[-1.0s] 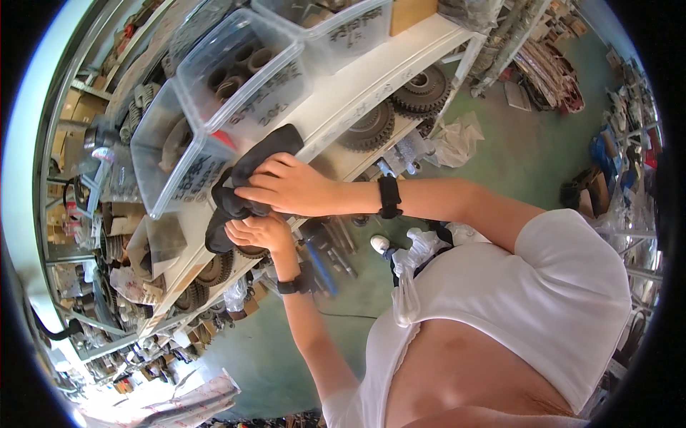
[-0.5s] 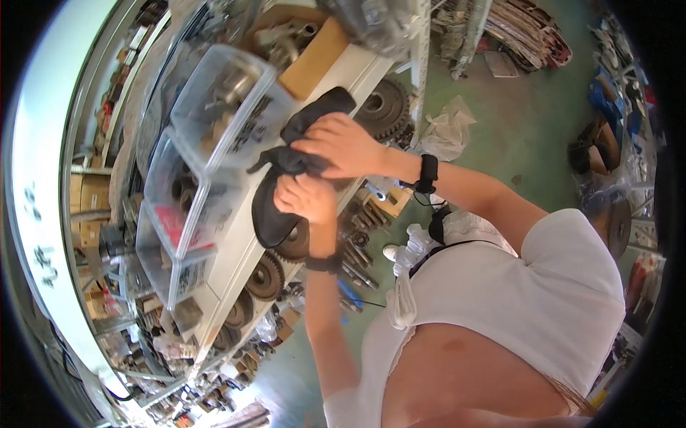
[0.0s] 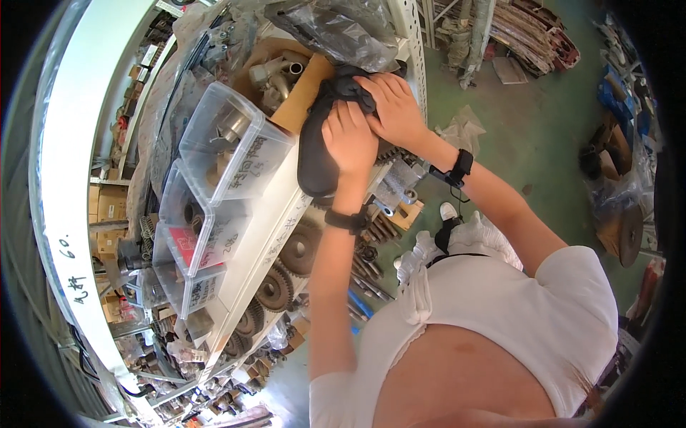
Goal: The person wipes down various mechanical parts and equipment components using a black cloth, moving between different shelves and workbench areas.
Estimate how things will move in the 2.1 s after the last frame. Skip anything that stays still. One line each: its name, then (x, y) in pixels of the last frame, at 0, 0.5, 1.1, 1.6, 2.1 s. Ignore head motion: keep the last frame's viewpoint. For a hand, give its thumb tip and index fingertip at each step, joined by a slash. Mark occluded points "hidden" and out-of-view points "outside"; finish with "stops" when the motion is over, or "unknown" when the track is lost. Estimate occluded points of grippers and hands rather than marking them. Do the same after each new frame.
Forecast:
black cloth: (330, 116) (321, 138) (264, 245) (276, 227) (338, 139)
left hand: (361, 115)/(349, 102) (330, 156)/(319, 142) (268, 260)/(258, 258) (281, 236)/(267, 230) (327, 146)/(319, 128)
right hand: (369, 111)/(359, 78) (348, 151)/(335, 120) (286, 261)/(261, 248) (304, 238)/(285, 215) (355, 71)/(368, 27)

